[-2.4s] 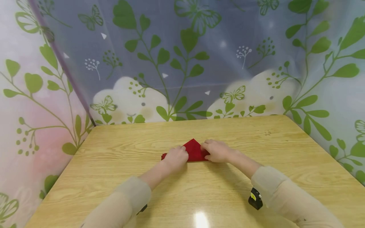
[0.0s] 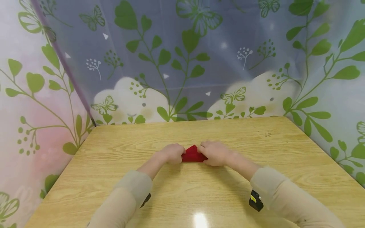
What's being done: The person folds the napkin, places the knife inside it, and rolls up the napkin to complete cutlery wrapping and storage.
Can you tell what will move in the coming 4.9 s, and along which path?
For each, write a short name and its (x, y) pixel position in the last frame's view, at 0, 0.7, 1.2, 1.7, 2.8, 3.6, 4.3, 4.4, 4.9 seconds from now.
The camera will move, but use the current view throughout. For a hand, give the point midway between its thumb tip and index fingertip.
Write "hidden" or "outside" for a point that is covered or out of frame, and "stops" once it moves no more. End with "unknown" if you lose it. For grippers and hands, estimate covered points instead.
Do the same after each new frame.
left hand: (181, 156) (181, 154) (184, 153) (183, 154) (184, 154) (185, 149) (185, 148) stops
right hand: (202, 155) (201, 153) (201, 152) (201, 152) (204, 153) (202, 151) (201, 145) stops

